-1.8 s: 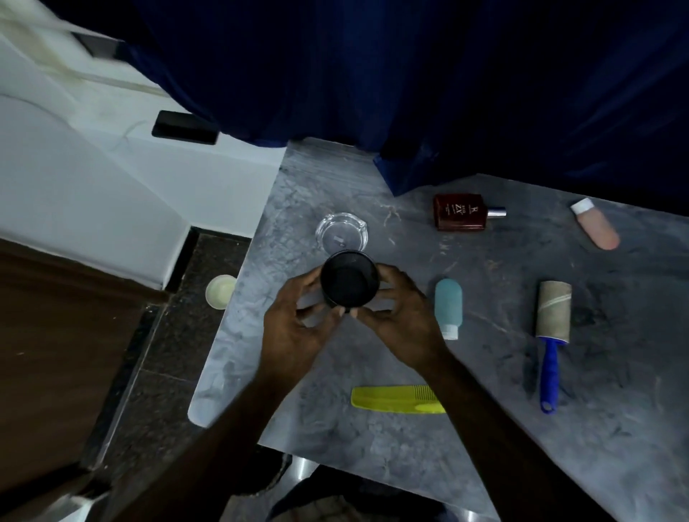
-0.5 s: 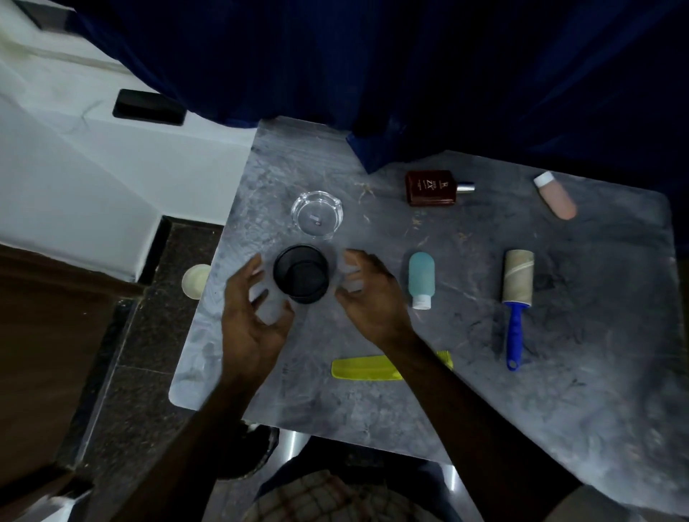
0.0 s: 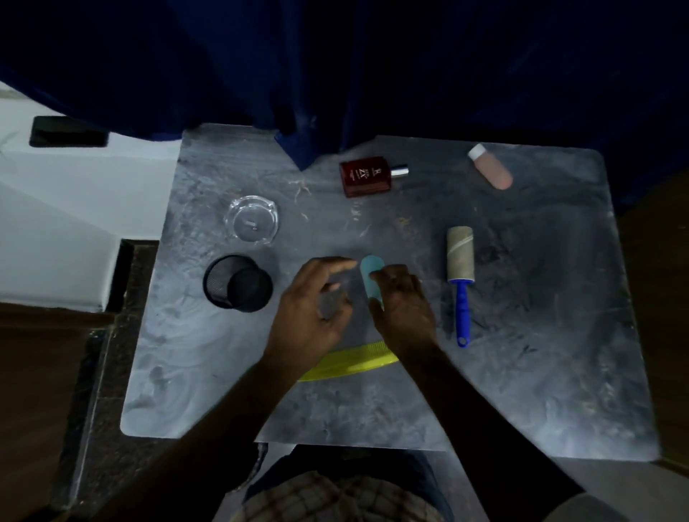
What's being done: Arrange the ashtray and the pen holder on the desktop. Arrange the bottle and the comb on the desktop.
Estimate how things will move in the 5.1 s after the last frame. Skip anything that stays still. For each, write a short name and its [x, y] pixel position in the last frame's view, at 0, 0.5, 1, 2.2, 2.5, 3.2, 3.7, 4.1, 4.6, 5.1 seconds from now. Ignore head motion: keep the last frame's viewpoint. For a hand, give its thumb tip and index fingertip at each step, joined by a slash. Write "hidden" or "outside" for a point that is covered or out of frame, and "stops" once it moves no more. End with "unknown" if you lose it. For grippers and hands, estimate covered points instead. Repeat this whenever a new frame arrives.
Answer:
teal bottle with white cap: [372, 279] [386, 299] stops
pink bottle with white cap: [491, 168] [491, 168] [489, 163] [400, 241] [407, 241] [399, 243] stops
dark red perfume bottle: [367, 176] [367, 176] [367, 176] [367, 176] [368, 170] [369, 177] [304, 209] stops
left hand: [345, 297]/[355, 263] [438, 234]/[442, 208] [479, 171]/[476, 174] [389, 211]/[389, 189] [388, 195]/[396, 151] [394, 194]/[352, 162] [329, 215]/[276, 194] [319, 217]/[274, 197] [321, 214]/[279, 199] [310, 237]/[285, 213]
right hand: [374, 303]/[375, 273] [490, 223]/[487, 216] [493, 171]/[502, 167] [413, 256]/[420, 232] [415, 244]/[428, 222] [367, 236]/[375, 215] [321, 222]/[321, 217] [318, 216]/[319, 206] [316, 213]/[318, 204] [349, 215]/[345, 208]

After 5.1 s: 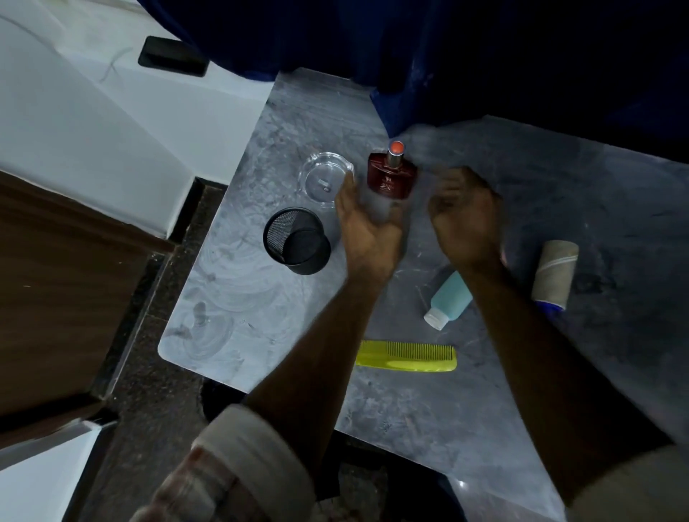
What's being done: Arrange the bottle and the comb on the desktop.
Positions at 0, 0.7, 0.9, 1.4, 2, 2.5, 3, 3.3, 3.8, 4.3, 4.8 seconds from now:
teal bottle with white cap: [450, 299] [446, 289] [420, 258] [382, 209] [377, 216] stops
pink bottle with white cap: [487, 241] [487, 241] [487, 241] [487, 241] [487, 241] [487, 241] [488, 244] [489, 235] [411, 270] [364, 257] [362, 258]
left hand: [386, 210]/[366, 176] [431, 301]/[428, 280] [408, 274]/[397, 257] [384, 239]/[363, 210] [381, 248]/[360, 219] [380, 258]/[353, 224] [465, 274]/[463, 257] [474, 254]/[476, 248] [395, 274]/[384, 251] [360, 266]/[346, 242] [356, 273]/[341, 244]
right hand: [439, 195]/[436, 185] [447, 303]/[457, 299] [423, 273]/[428, 264] [387, 218]/[393, 204] [385, 225]/[388, 211] [395, 233]/[402, 216] [500, 255]/[523, 238] [492, 257]/[505, 239] [415, 279]/[433, 249] [373, 265]/[374, 247] [368, 266]/[372, 247]

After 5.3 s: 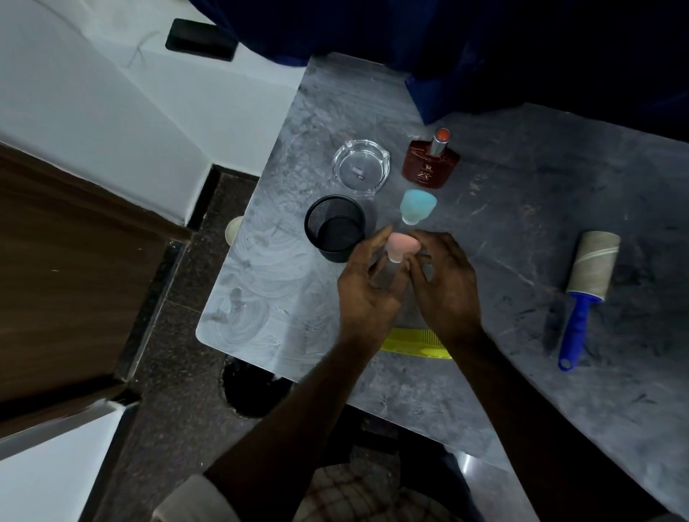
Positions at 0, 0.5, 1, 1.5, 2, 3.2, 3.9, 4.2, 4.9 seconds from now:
yellow comb: [412, 343] [412, 343] [412, 343] [412, 343] [412, 343] [443, 278] [449, 233] stops
left hand: [402, 260]/[383, 231] [404, 261]/[379, 232] [407, 266]/[380, 234] [408, 270]/[380, 234] [379, 303]/[376, 273] [411, 324]/[399, 306] [451, 288]/[432, 264] [443, 291]/[425, 264] [435, 290]/[422, 263]
right hand: [412, 254]/[413, 234] [413, 262]/[423, 231] [414, 264]/[421, 241] [416, 267]/[421, 247] [459, 296]/[458, 271] [510, 249]/[521, 233] [476, 187]/[476, 176] [481, 188]/[477, 182] [486, 189]/[481, 178]

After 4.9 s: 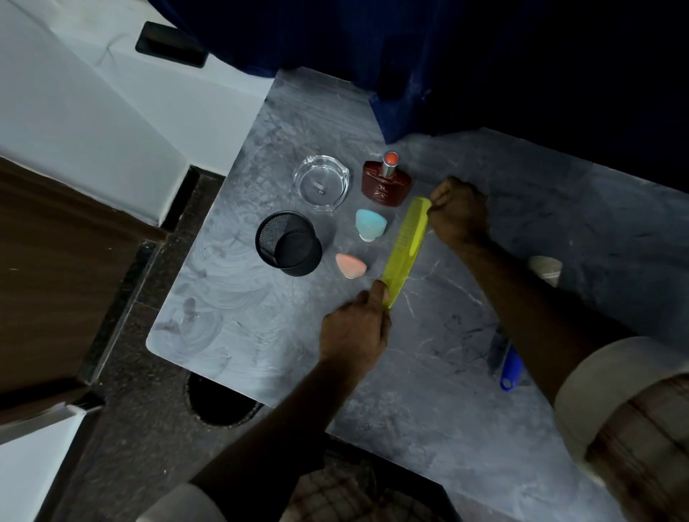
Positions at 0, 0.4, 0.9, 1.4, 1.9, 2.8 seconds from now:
lint roller with blue handle: [527, 320] [527, 320] [527, 320] [527, 320] [510, 298] [444, 279]
left hand: [385, 308]/[376, 280] [385, 309]/[377, 281] [390, 314]/[380, 289] [490, 358]/[487, 338] [497, 354]/[478, 332] [435, 330]/[431, 309]
right hand: [440, 210]/[436, 199] [424, 215]/[432, 200] [430, 208]/[441, 197] [545, 354]/[562, 355] [484, 336]/[488, 342] [420, 308]/[431, 320]

